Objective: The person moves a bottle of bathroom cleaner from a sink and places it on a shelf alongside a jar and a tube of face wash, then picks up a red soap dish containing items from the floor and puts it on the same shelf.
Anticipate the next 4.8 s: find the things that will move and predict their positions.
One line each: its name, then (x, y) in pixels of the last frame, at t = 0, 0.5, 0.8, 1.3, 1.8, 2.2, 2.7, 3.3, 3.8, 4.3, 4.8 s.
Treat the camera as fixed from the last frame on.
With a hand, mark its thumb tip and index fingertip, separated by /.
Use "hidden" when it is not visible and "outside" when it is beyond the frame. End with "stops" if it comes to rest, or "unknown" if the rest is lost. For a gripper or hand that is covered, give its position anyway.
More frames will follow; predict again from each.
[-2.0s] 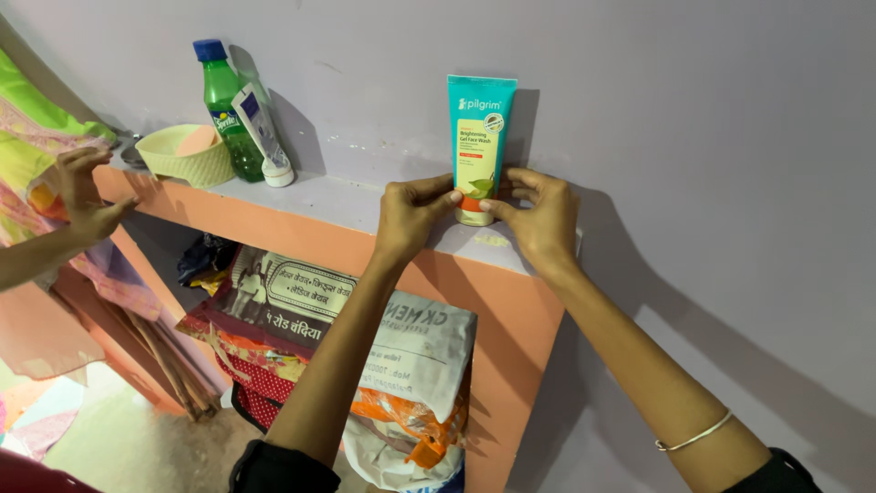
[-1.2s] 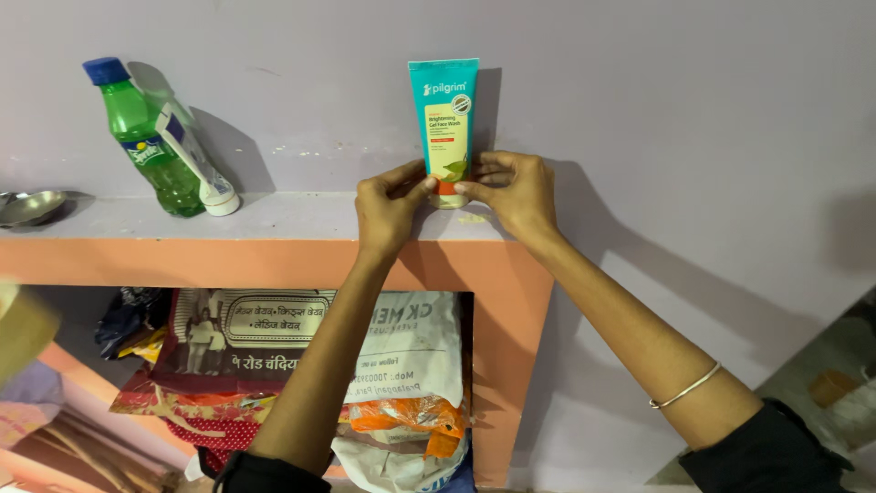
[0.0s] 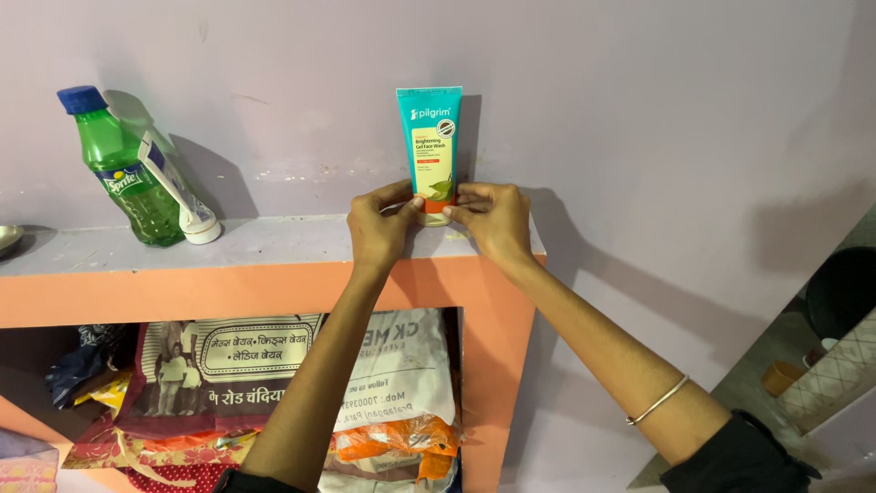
teal face wash tube: (433, 152) (466, 148) (474, 145) (500, 139) (483, 137) (491, 139) (487, 144) (491, 147) (512, 153) stops
left hand: (419, 197)/(413, 179) (443, 206)/(436, 186) (447, 211)/(439, 188) (455, 209)/(448, 185) (440, 204)/(433, 180) (444, 204)/(435, 178) (440, 202)/(431, 176) (444, 200)/(432, 175) (440, 182)/(415, 158) (445, 177)/(429, 140) (452, 178)/(439, 145)
right hand: (447, 209)/(460, 186) (469, 214)/(479, 187) (469, 216)/(480, 191) (480, 213)/(491, 186) (472, 211)/(481, 186) (474, 212)/(486, 183) (468, 210)/(480, 181) (472, 210)/(483, 180) (490, 202)/(500, 157) (503, 191)/(511, 145) (508, 187)/(523, 146)

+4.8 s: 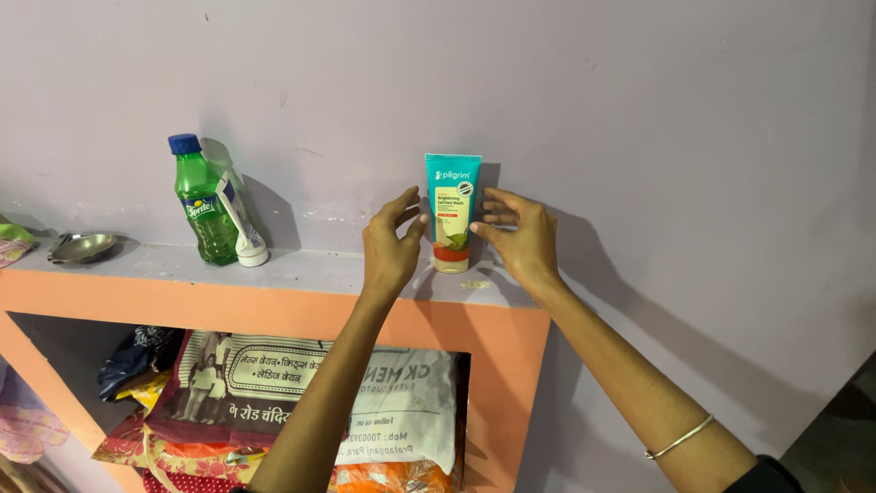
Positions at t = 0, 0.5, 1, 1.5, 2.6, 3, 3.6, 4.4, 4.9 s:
teal face wash tube: (452, 211) (452, 211) (458, 202) (460, 200) (460, 198) (458, 200) (453, 195) stops
left hand: (424, 218)/(414, 188) (437, 218)/(424, 193) (443, 224)/(434, 205) (446, 224)/(438, 202) (458, 221)/(450, 200) (456, 221)/(449, 199) (451, 218)/(441, 195) (443, 218)/(436, 196) (447, 223)/(440, 203)

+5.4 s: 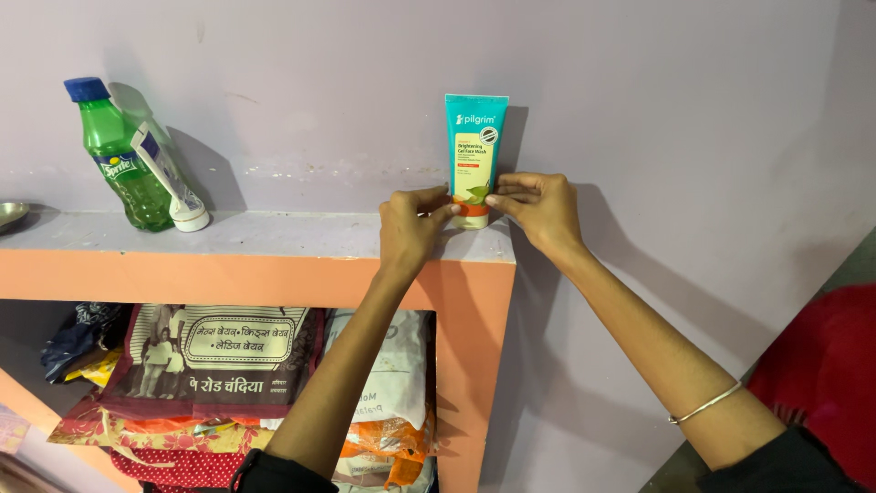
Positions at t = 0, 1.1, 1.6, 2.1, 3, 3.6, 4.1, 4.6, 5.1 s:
teal face wash tube: (474, 159) (468, 156) (455, 105) stops
left hand: (456, 205)/(446, 184) (443, 205)/(435, 191) (439, 207)/(406, 178) (451, 216)/(425, 179) (449, 224)/(418, 192) (443, 227)/(409, 195) (455, 237)/(419, 205) (425, 244)/(387, 213) (362, 255)/(320, 219)
right hand: (492, 200)/(503, 179) (480, 215)/(490, 189) (499, 190)/(510, 169) (489, 198)/(504, 166) (473, 205)/(501, 167) (470, 212)/(490, 174) (471, 221)/(479, 182) (441, 228)/(444, 187) (392, 238)/(382, 189)

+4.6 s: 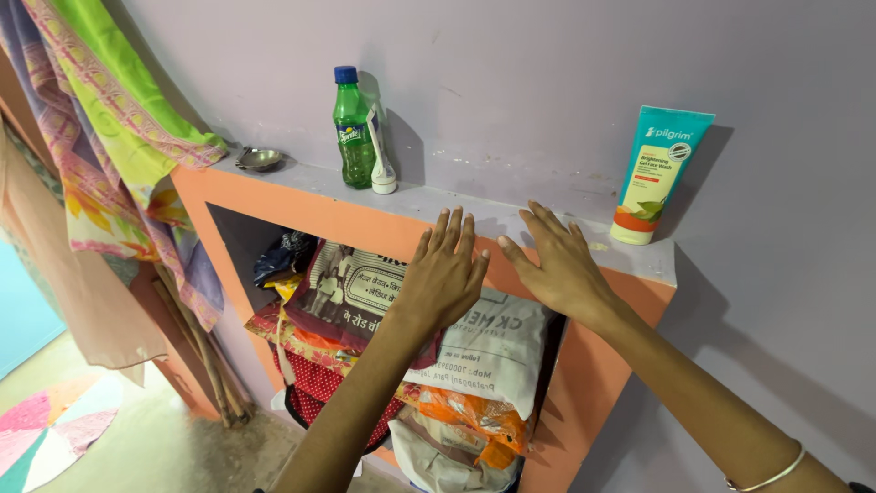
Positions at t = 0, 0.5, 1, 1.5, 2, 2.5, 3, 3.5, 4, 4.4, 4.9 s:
left hand: (484, 254)/(465, 216) (424, 241)/(405, 200) (410, 224)/(387, 184) (427, 208)/(411, 169) (413, 198)/(405, 165) (427, 207)/(428, 171) (455, 234)/(463, 196) (500, 267)/(517, 228) (590, 321)/(616, 279) (710, 402)/(753, 362) outside
right hand: (502, 246)/(527, 211) (453, 237)/(467, 193) (442, 225)/(455, 181) (450, 207)/(471, 167) (433, 201)/(459, 167) (450, 207)/(486, 181) (472, 236)/(519, 212) (520, 275)/(575, 255) (624, 344)/(699, 331) (765, 444)/outside outside

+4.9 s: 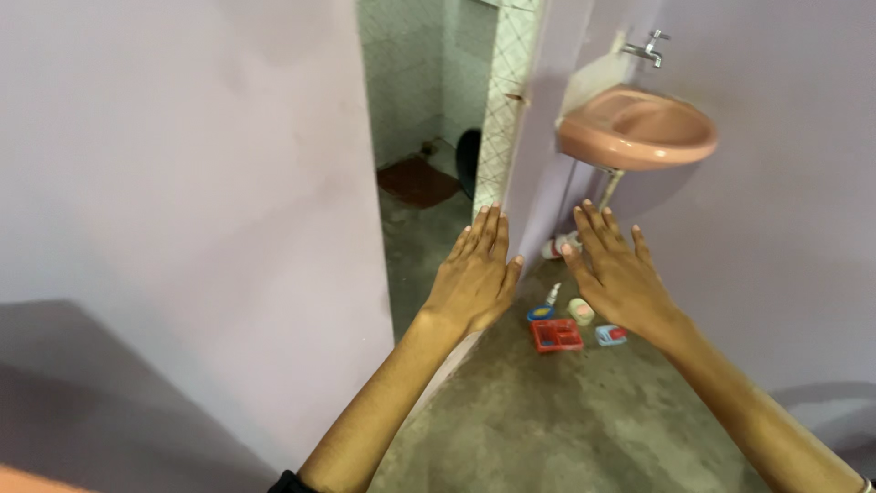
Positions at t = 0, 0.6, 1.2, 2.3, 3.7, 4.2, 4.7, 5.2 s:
left hand: (517, 259)/(498, 216) (564, 221)/(542, 189) (560, 193)/(541, 167) (552, 203)/(536, 181) (550, 223)/(536, 206) (544, 236)/(531, 218) (541, 253)/(528, 236) (538, 288)/(525, 275)
right hand: (568, 254)/(583, 210) (607, 200)/(609, 167) (599, 185)/(602, 155) (602, 197)/(606, 172) (594, 219)/(591, 199) (589, 230)/(588, 209) (567, 248)/(567, 228) (549, 279)/(551, 261)

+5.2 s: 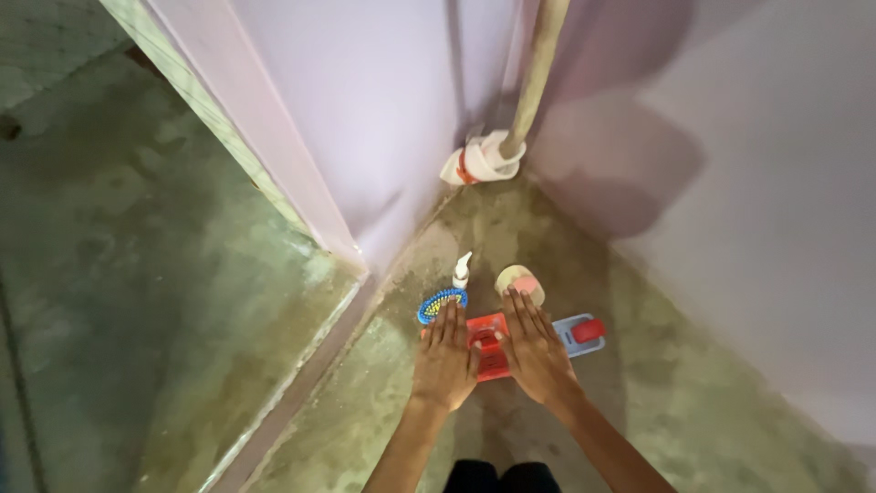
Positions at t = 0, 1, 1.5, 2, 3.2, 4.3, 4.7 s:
red plastic soap dish: (487, 346) (487, 346) (487, 346) (461, 350) (385, 355) hidden hidden
left hand: (476, 345)/(457, 307) (475, 373)/(463, 345) (469, 369)/(429, 356) (457, 364)/(419, 364) (406, 343)/(372, 348) (385, 328)/(304, 338) (265, 294)/(135, 325)
right hand: (499, 335)/(511, 294) (482, 365)/(494, 339) (503, 366)/(534, 348) (501, 362)/(520, 354) (492, 340)/(491, 316) (577, 306)/(565, 283) (556, 232)/(554, 194)

